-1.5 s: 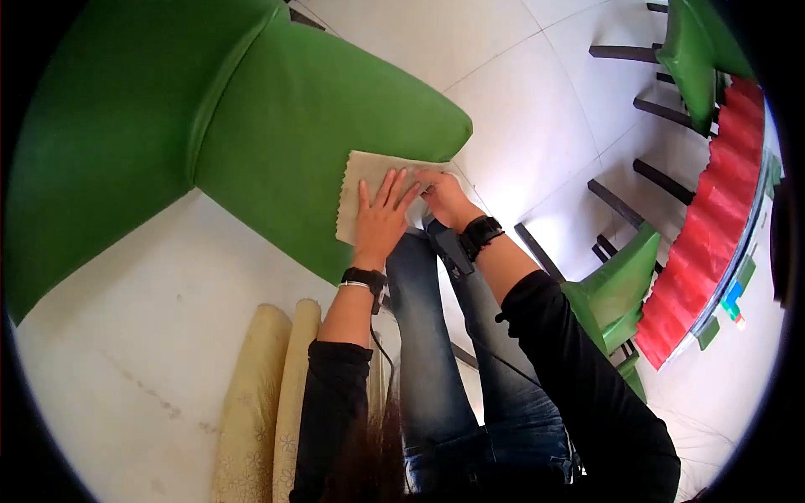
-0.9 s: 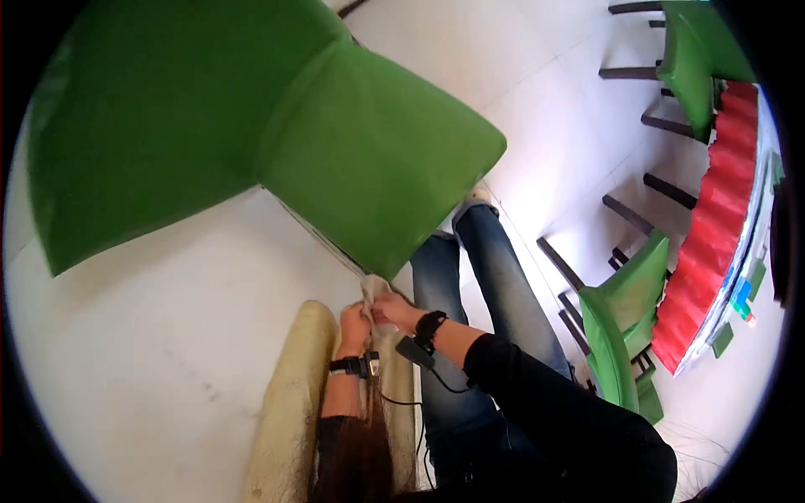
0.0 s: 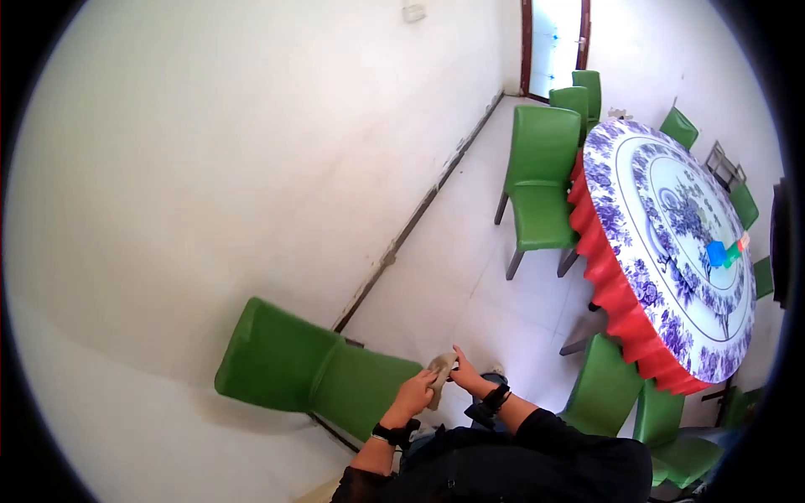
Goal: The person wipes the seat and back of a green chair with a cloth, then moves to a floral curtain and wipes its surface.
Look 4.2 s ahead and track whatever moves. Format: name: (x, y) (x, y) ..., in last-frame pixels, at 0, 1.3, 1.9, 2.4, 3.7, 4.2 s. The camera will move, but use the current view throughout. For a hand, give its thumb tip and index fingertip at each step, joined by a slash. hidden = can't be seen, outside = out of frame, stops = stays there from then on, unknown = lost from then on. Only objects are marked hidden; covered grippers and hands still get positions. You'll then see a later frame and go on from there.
beige cleaning cloth: (440, 375) (585, 230) (583, 214) (548, 217) (541, 210) (529, 207)
left hand: (428, 390)/(435, 375) (576, 217)/(575, 207) (574, 216)/(570, 216) (540, 217)/(523, 213) (530, 214)/(529, 214) (515, 209)/(513, 206)
right hand: (443, 370)/(446, 351) (595, 243)/(595, 246) (594, 207)/(592, 207) (534, 178)/(530, 182) (554, 207)/(556, 211) (547, 203)/(549, 200)

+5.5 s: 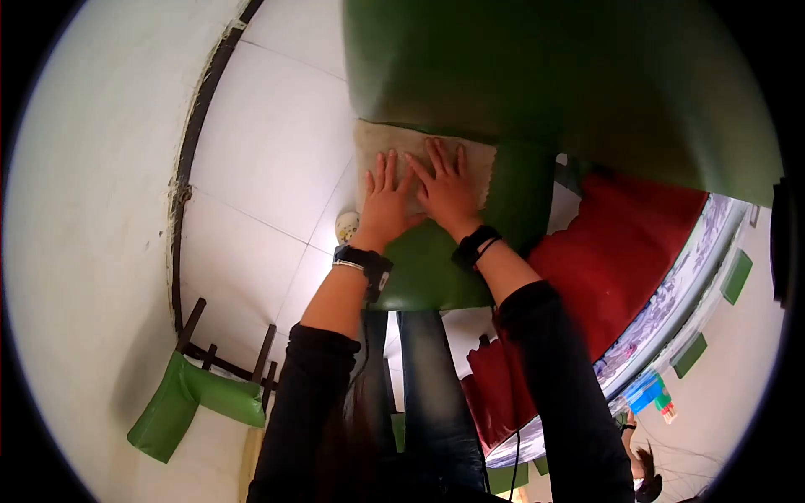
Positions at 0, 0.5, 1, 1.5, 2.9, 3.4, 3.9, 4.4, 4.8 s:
beige cleaning cloth: (421, 170) (462, 161) (413, 266) (415, 169) (339, 362) (342, 476) (398, 484) outside hidden
left hand: (417, 214)/(410, 160) (479, 194)/(479, 154) (420, 301)/(427, 278) (390, 210)/(381, 178) (309, 360)/(315, 349) (311, 469)/(311, 457) (358, 483)/(358, 473) outside unknown
right hand: (424, 183)/(415, 153) (483, 191)/(485, 157) (428, 293)/(434, 273) (399, 194)/(386, 172) (354, 364)/(354, 344) (356, 491)/(356, 470) (415, 500)/(417, 480) outside unknown

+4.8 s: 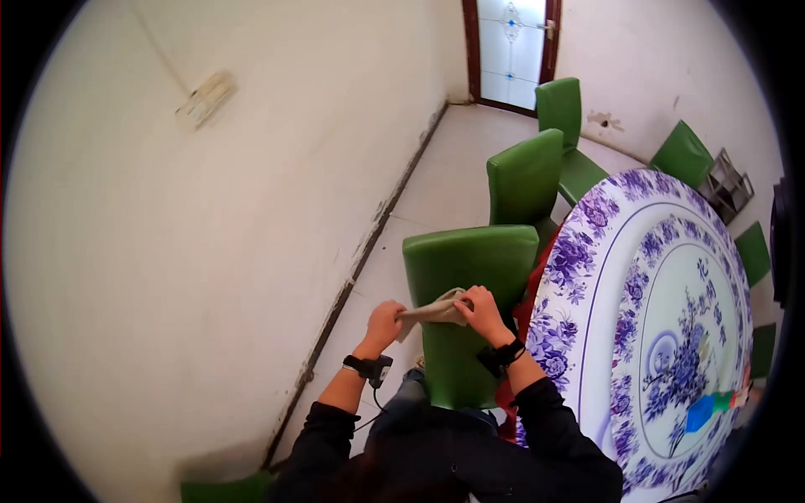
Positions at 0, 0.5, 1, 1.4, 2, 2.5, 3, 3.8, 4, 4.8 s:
beige cleaning cloth: (434, 311) (437, 239) (487, 235) (503, 234) (447, 250) (461, 253) (478, 251) (486, 275) (500, 252) (446, 259)
left hand: (399, 320)/(403, 313) (422, 261)/(422, 246) (484, 248)/(483, 231) (499, 239)/(502, 224) (434, 262)/(435, 246) (450, 263)/(458, 252) (472, 260)/(484, 251) (481, 276)/(490, 267) (494, 261)/(504, 252) (443, 266)/(447, 258)
right hand: (457, 306)/(461, 302) (444, 244)/(445, 230) (490, 231)/(493, 223) (511, 226)/(515, 222) (443, 262)/(444, 247) (480, 275)/(472, 258) (494, 275)/(490, 263) (498, 281)/(508, 270) (508, 258)/(523, 250) (454, 261)/(458, 250)

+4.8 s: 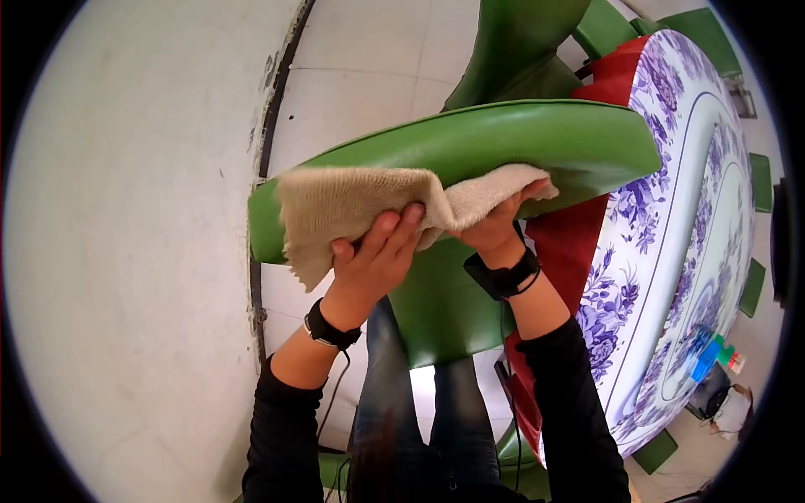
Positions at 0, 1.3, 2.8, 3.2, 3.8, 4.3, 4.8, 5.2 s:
beige cleaning cloth: (409, 207) (551, 206) (405, 465) outside outside outside outside (230, 491)
left hand: (403, 225)/(411, 204) (512, 227)/(518, 222) (384, 486)/(384, 466) outside outside outside outside outside/(209, 498)
right hand: (434, 209)/(444, 180) (557, 204)/(573, 190) (409, 438)/(389, 417) (366, 498)/(361, 491) outside outside outside (269, 491)/(271, 477)

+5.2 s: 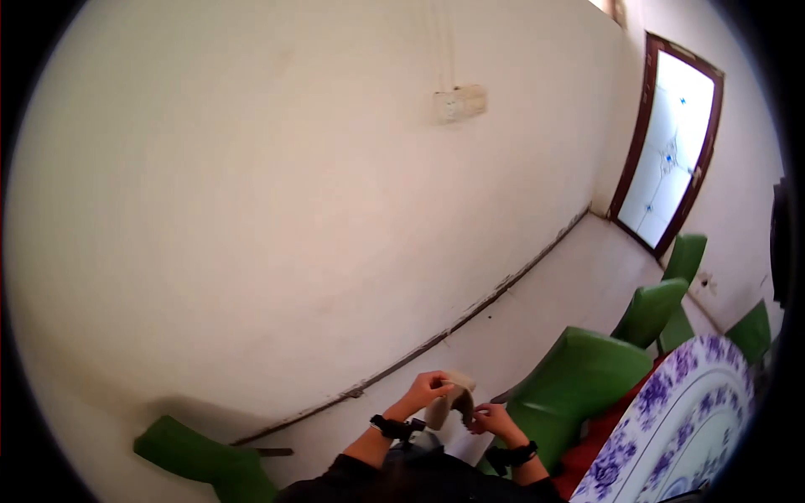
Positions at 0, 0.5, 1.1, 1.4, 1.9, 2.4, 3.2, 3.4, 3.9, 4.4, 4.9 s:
beige cleaning cloth: (453, 397) (441, 385) outside outside hidden hidden hidden hidden hidden hidden hidden
left hand: (453, 386)/(452, 385) (434, 391)/(431, 392) outside outside unknown
right hand: (474, 414)/(472, 413) (455, 384)/(451, 383) outside outside unknown

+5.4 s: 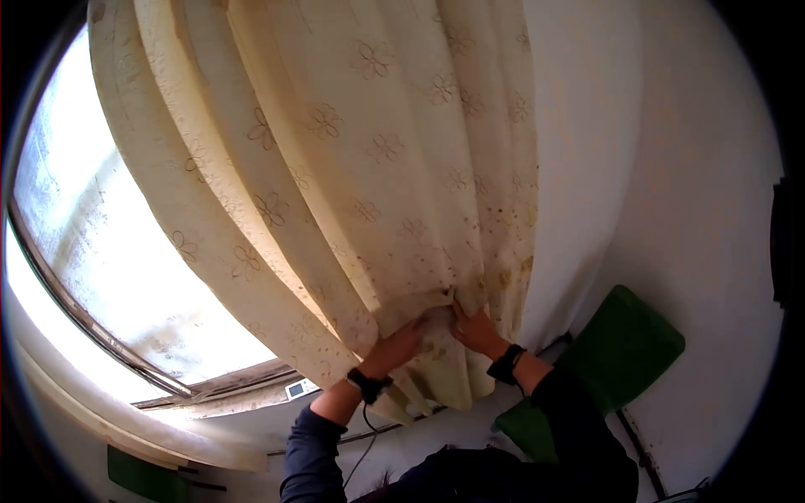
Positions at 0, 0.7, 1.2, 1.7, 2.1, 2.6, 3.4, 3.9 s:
beige cleaning cloth: (425, 321) (452, 294) (414, 299) (346, 168) (348, 160) (338, 125) (375, 172) (426, 299)
cream floral curtain: (346, 189) (314, 202) (306, 177) (311, 184) (313, 181) (313, 181) (311, 183) (316, 173)
left hand: (420, 339)/(426, 316) (297, 374)/(289, 362) (385, 329)/(371, 307) (314, 257)/(319, 245) (362, 251)/(352, 211) (377, 180)/(326, 143) (389, 207)/(374, 171) (432, 314)/(436, 285)
right hand: (452, 324)/(453, 296) (444, 319)/(434, 286) (410, 330)/(403, 287) (333, 167)/(302, 124) (337, 180)/(332, 156) (329, 128)/(306, 85) (391, 175)/(388, 155) (458, 291)/(455, 286)

